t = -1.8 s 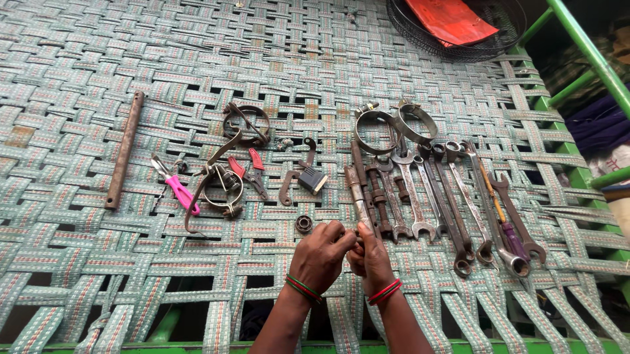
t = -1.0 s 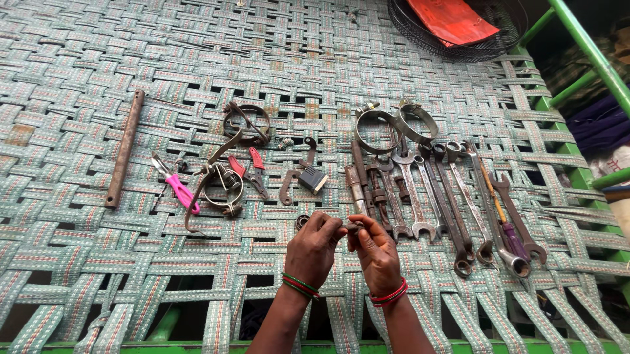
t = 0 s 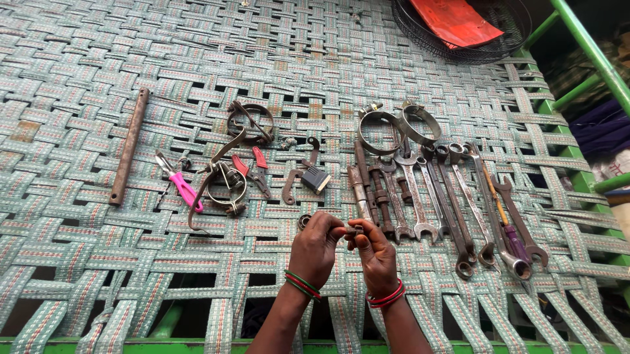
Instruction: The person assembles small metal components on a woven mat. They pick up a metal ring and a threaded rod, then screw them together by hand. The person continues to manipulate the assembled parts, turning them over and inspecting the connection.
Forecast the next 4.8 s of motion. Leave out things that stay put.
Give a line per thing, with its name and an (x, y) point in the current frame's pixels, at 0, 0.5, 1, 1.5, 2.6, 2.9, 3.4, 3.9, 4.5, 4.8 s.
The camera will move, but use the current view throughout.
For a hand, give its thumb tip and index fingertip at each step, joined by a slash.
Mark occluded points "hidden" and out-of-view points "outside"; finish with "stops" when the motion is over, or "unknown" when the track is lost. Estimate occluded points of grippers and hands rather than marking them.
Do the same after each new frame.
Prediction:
rusty threaded bolt: (353, 231) (353, 232) (353, 233) (344, 224) (425, 213) (424, 208) (422, 205) (415, 209) stops
small silver bolt with nut: hidden hidden hidden hidden (344, 249) (344, 249) (345, 248) (345, 248) (348, 246) (356, 237)
left hand: (344, 227)/(338, 226) (346, 229)/(339, 229) (349, 234)/(340, 232) (329, 214)/(342, 225) (348, 232)/(341, 228) (347, 232)/(343, 226) (345, 232)/(343, 226) (346, 232)/(344, 226) (342, 228)/(348, 225) (350, 234)/(356, 223)
right hand: (359, 237)/(352, 223) (359, 238)/(351, 223) (365, 232)/(345, 228) (342, 238)/(336, 222) (419, 218)/(427, 210) (413, 223)/(416, 216) (414, 223)/(416, 214) (415, 225)/(416, 217) (408, 217)/(406, 212) (370, 237)/(365, 226)

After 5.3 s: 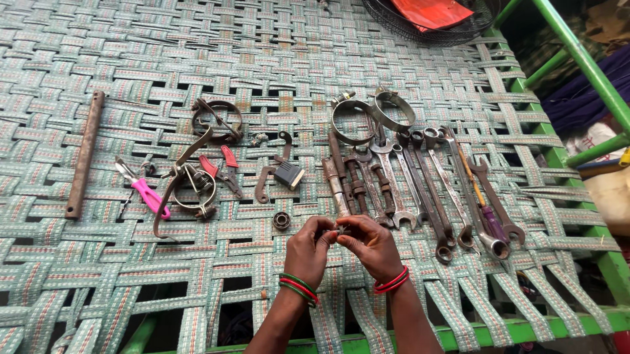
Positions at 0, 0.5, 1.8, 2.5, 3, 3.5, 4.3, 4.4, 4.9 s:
small silver bolt with nut: (340, 230) (341, 231) (336, 225) (340, 220) (360, 227) (378, 233) (368, 241) stops
small round ball bearing: (282, 221) (282, 221) (282, 221) (282, 221) (282, 221) (282, 221) (293, 225) (303, 226) (311, 225)
left hand: (333, 232)/(333, 228) (332, 237)/(340, 223) (327, 228)/(330, 223) (337, 243)/(333, 231) (341, 251)/(333, 235) (335, 251)/(326, 234) (291, 239)/(288, 223) (304, 227)/(305, 220) (303, 214)/(309, 228)
right hand: (338, 240)/(336, 223) (353, 229)/(344, 219) (347, 223)/(340, 216) (342, 228)/(346, 218) (374, 227)/(374, 222) (367, 235)/(369, 229) (311, 235)/(312, 231) (310, 234)/(312, 225) (323, 221)/(317, 220)

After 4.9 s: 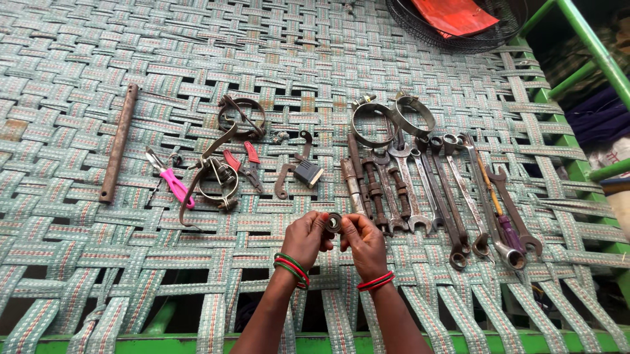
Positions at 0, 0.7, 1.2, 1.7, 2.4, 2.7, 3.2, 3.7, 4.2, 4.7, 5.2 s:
small round ball bearing: (333, 223) (337, 227) (336, 229) (343, 232) (348, 223) (348, 219) (353, 237) hidden hidden hidden hidden
brass-toned hinged ring clamp: (218, 183) (218, 183) (218, 183) (218, 183) (218, 183) (218, 183) (218, 183) (218, 183) (220, 182) (233, 190) (238, 193)
steel clamp bolt with washer: hidden hidden hidden hidden hidden hidden hidden (222, 171) (222, 171) (229, 180) (232, 185)
left hand: (326, 212)/(331, 226) (330, 215)/(325, 226) (338, 240)/(335, 218) (346, 244)/(337, 222) (348, 220)/(345, 226) (347, 218)/(341, 225) (351, 248)/(349, 228) (335, 239)/(338, 229) (242, 199)/(231, 187) (250, 201)/(237, 208) (237, 191)/(234, 203)
right hand: (345, 220)/(339, 219) (330, 237)/(335, 214) (348, 231)/(346, 217) (368, 217)/(366, 212) (375, 217)/(372, 212) (367, 218)/(363, 214) (363, 219)/(359, 215) (336, 226)/(332, 222) stops

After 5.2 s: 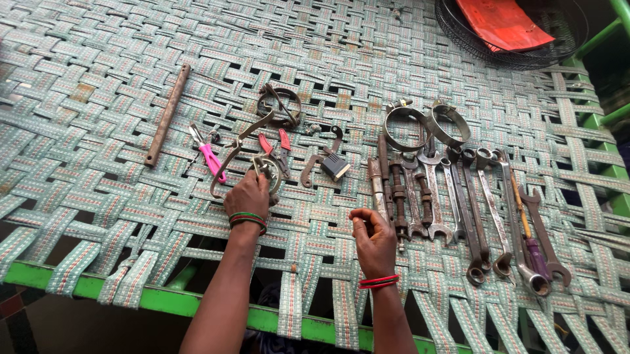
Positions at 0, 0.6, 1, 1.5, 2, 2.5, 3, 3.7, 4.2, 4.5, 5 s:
brass-toned hinged ring clamp: (264, 175) (318, 196) (338, 213) (334, 197) (343, 196) (340, 206) (333, 206) (334, 207) (333, 206) (333, 204) (334, 211)
steel clamp bolt with washer: (259, 167) (281, 170) stops
left hand: (262, 174)/(259, 185) (309, 198)/(314, 199) (329, 211)/(334, 219) (335, 204)/(341, 205) (324, 199)/(332, 204) (329, 202)/(329, 190) (340, 210)/(322, 193) (333, 206)/(322, 189) (328, 200)/(318, 181) (322, 200)/(315, 184) (340, 211)/(323, 197)
right hand: (356, 219)/(352, 214) (346, 221)/(344, 213) (352, 218)/(354, 209) (334, 227)/(342, 203) (365, 220)/(357, 214) (370, 218)/(350, 229) (361, 217)/(347, 220) (361, 217)/(344, 221) (356, 219)/(344, 219) (357, 223)/(349, 213) (352, 221)/(339, 217)

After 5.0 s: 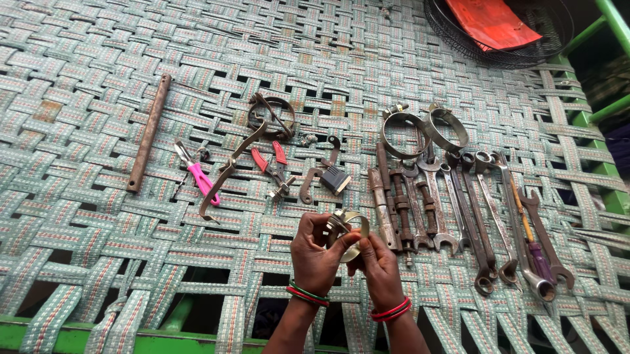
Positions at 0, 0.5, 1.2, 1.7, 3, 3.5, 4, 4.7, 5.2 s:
left hand: (355, 234)/(335, 220) (340, 220)/(330, 199) (339, 220)/(326, 199) (326, 215)/(323, 201) (367, 244)/(323, 189) (313, 221)/(312, 187) (292, 214)/(316, 203) (286, 210)/(313, 205) (280, 209)/(311, 203)

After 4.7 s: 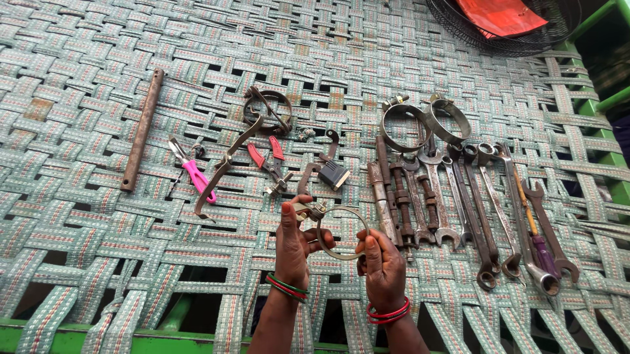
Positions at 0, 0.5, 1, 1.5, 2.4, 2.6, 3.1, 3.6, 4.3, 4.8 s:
brass-toned hinged ring clamp: (340, 232) (340, 229) (342, 229) (347, 232) (358, 242) (360, 241) (365, 245) (367, 244) (372, 245) (367, 241)
left hand: (283, 208)/(311, 202) (277, 207)/(309, 200) (272, 204)/(309, 202) (268, 201)/(317, 207) (284, 209)/(337, 219) (284, 209)/(337, 218) (290, 212)/(351, 220) (352, 238)/(350, 220) (353, 234)/(348, 218) (339, 227)/(344, 207)
right hand: (371, 240)/(358, 236) (369, 237)/(356, 229) (371, 235)/(357, 229) (380, 235)/(363, 231) (395, 231)/(379, 231) (396, 231)/(380, 230) (399, 229)/(375, 236) (392, 229)/(383, 239) (394, 228)/(392, 236) (396, 227)/(388, 234)

